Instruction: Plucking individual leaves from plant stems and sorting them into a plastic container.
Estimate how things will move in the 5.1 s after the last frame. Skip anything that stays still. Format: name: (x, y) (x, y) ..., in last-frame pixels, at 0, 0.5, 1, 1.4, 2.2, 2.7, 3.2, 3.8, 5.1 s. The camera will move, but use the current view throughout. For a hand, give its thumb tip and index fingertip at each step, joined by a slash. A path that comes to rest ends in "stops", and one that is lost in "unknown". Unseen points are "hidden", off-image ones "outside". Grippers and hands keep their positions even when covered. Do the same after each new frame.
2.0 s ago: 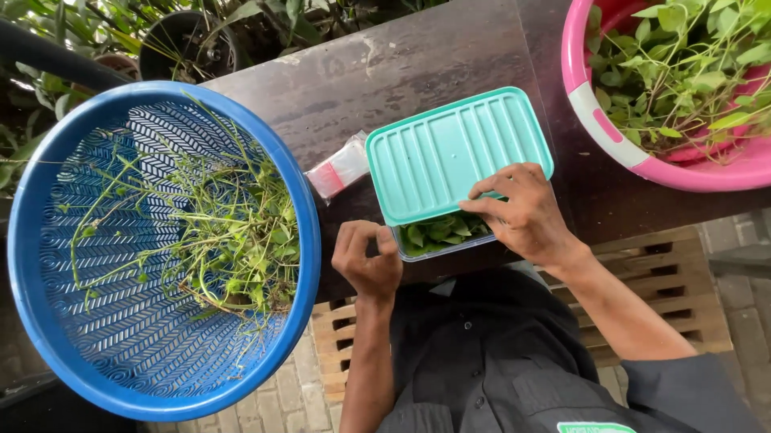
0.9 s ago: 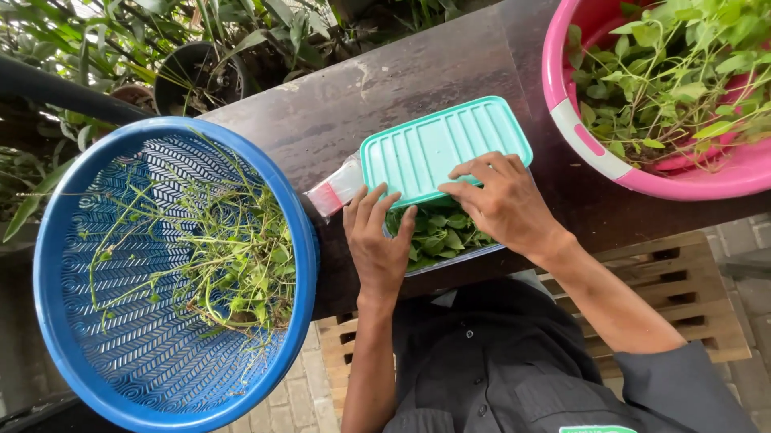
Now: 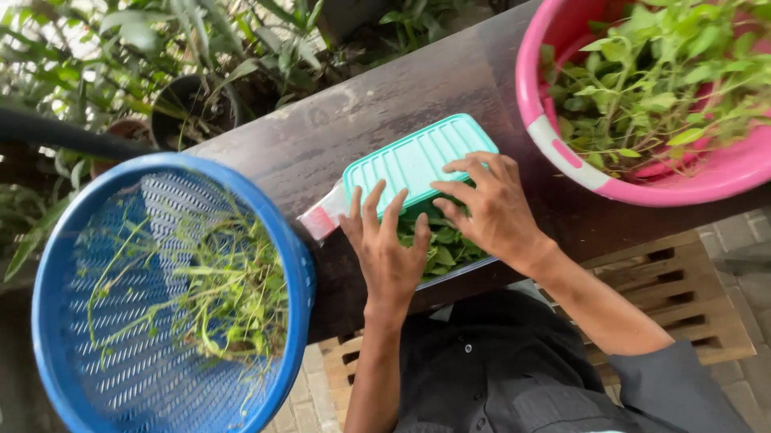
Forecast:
small leafy sprig: hidden hidden hidden (612, 1) (623, 97) (708, 108) (486, 223) (488, 215) hidden
left hand: (423, 215)/(406, 191) (609, 114)/(618, 81) (624, 79)/(619, 76) (603, 56)/(599, 56) (602, 135)/(600, 141) (594, 139)/(588, 108) (438, 228)/(438, 209) (474, 231)/(488, 196) (513, 214)/(525, 195)
right hand: (437, 201)/(436, 186) (678, 86)/(677, 72) outside/(742, 3) (654, 93)/(656, 66) (616, 109)/(615, 126) (670, 117)/(662, 116) (492, 232)/(503, 224) (494, 229)/(501, 226) (574, 72)/(576, 77)

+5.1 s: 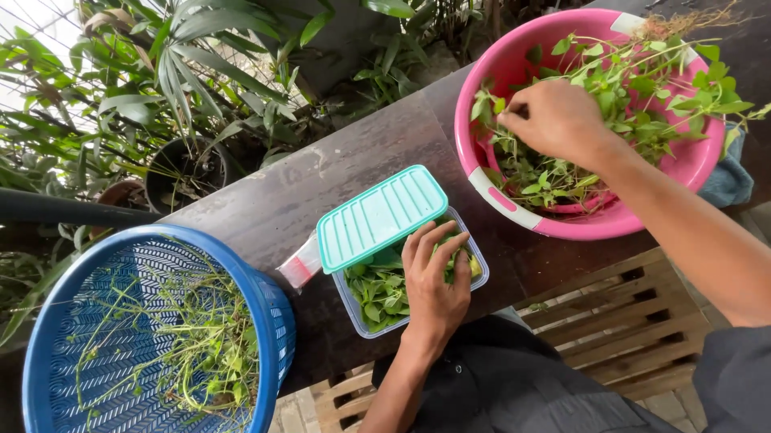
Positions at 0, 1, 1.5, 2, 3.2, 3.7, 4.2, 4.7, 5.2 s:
sprig with broad pointed leaves: hidden (546, 132) (593, 131) (453, 244) (399, 281) (389, 314) (374, 302) (403, 293) (405, 288)
left hand: (461, 252)/(468, 234) (532, 178)/(535, 178) (529, 182)/(503, 141) (453, 257)/(453, 244) (403, 282)/(405, 282) (395, 289)/(397, 283) (388, 287)/(389, 278) (400, 296)/(414, 308) (400, 295)/(410, 286)
right hand: (505, 124)/(509, 126) (546, 135)/(549, 146) (549, 143)/(551, 164) (459, 252)/(484, 268) (413, 275)/(413, 277) (426, 249)/(427, 257) (399, 289)/(399, 281) (442, 239)/(434, 250) (410, 278)/(396, 248)

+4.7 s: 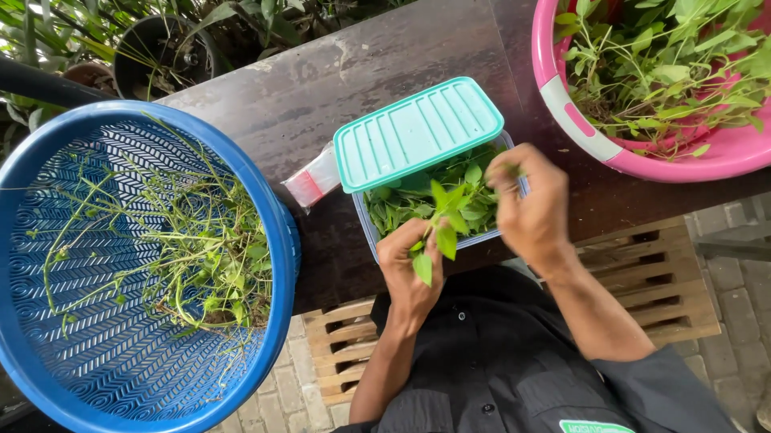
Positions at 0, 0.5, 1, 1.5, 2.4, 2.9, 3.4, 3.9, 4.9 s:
sprig with broad pointed leaves: (442, 223) (444, 217) (446, 209) (437, 232) (436, 218) (417, 224) (407, 215) (421, 226) (443, 213)
left hand: (439, 225)/(452, 241) (437, 224)/(450, 215) (445, 216)/(455, 211) (443, 228)/(450, 216) (444, 222)/(418, 187) (428, 222)/(426, 215) (413, 213)/(411, 202) (437, 220)/(439, 216) (457, 225)/(460, 208)
right hand: (496, 166)/(485, 177) (469, 203)/(448, 167) (442, 202)/(447, 209) (458, 191)/(462, 197) (440, 215)/(442, 206) (481, 154)/(486, 162) (426, 257)/(427, 217) (443, 218)/(443, 218) (449, 204)/(450, 207)

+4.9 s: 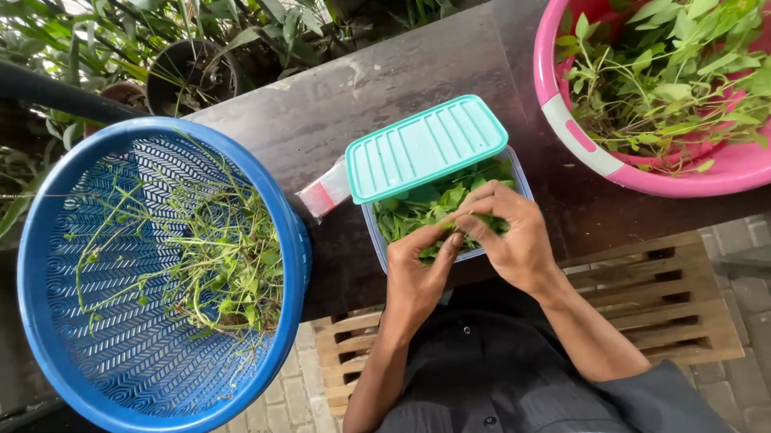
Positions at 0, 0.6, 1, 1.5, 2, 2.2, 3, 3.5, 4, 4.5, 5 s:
sprig with broad pointed leaves: (447, 225) (452, 233) (404, 228) hidden hidden hidden hidden hidden hidden hidden hidden
long tangled leafy stem: hidden hidden hidden hidden hidden hidden hidden hidden (599, 54) (588, 39) (603, 35)
left hand: (461, 236)/(464, 220) (452, 244)/(450, 241) (440, 230)/(420, 215) (413, 231)/(404, 217) (421, 232)/(404, 210) (460, 258)/(439, 235) (443, 244)/(439, 203) (454, 244)/(442, 197) (533, 202)/(529, 174) (588, 80)/(576, 70) (592, 94)/(595, 73)
right hand: (453, 216)/(454, 219) (457, 229)/(451, 225) (388, 229)/(369, 229) (234, 228)/(192, 216) (444, 238)/(437, 220) (443, 234)/(433, 224) (457, 236)/(439, 193) (463, 236)/(445, 189) (554, 185)/(555, 153) (568, 55)/(574, 71) (592, 74)/(588, 87)

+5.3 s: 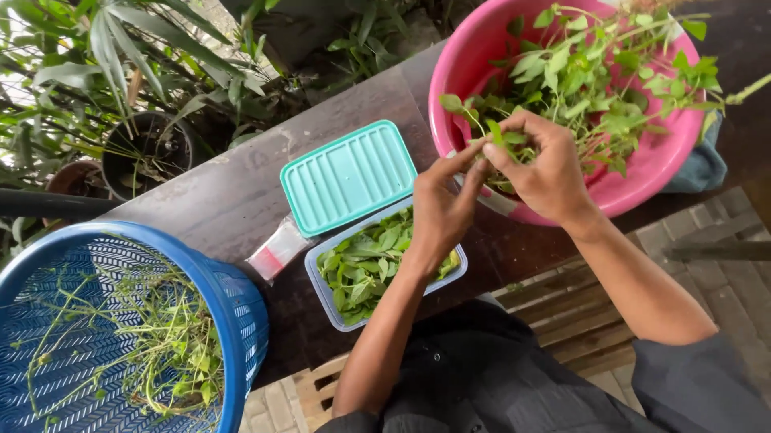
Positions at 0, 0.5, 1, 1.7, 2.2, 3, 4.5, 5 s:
long tangled leafy stem: (484, 127) (482, 130) (483, 152) (486, 142) (485, 126) (503, 149) (452, 190) (437, 181)
left hand: (491, 166)/(489, 139) (494, 164)/(498, 157) (485, 176)/(487, 168) (480, 167)/(485, 162) (479, 164)/(481, 152) (495, 182)/(501, 192) (435, 199)/(443, 190) (406, 185)/(413, 181)
right hand: (486, 143)/(490, 141) (494, 148)/(495, 150) (452, 239)/(448, 235) (501, 147)/(497, 157) (477, 124)/(484, 146) (486, 135)/(484, 159) (457, 174)/(461, 177) (460, 152)/(455, 156)

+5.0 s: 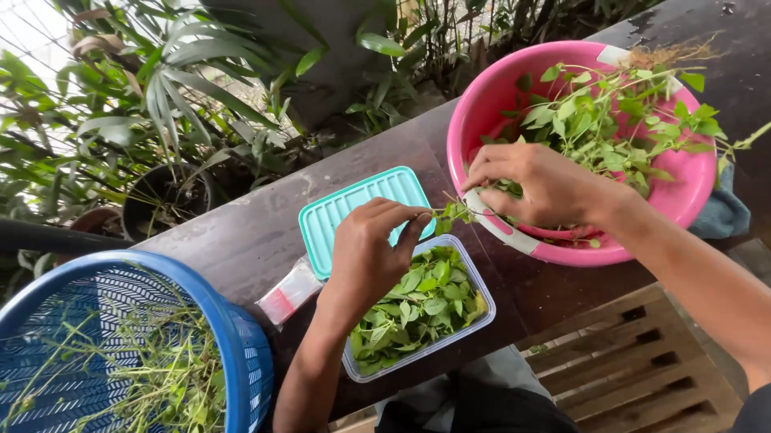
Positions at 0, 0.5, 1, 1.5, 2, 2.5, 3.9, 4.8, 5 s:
long tangled leafy stem: (455, 213) (459, 199) (482, 212) (483, 219) (481, 214) (488, 219) (471, 204) (460, 172) (467, 177)
left hand: (424, 219)/(430, 215) (413, 200)/(422, 198) (453, 242)/(458, 234) (470, 234)/(467, 233) (474, 219)/(478, 224) (487, 217)/(489, 221) (456, 188)/(471, 188) (474, 175)/(456, 149) (485, 183)/(468, 159)
right hand: (476, 188)/(470, 194) (486, 205)/(484, 203) (475, 234)/(473, 235) (480, 227)/(484, 231) (490, 201)/(495, 208) (493, 192)/(491, 193) (466, 222)/(458, 188) (490, 200)/(474, 161) (484, 186)/(474, 169)

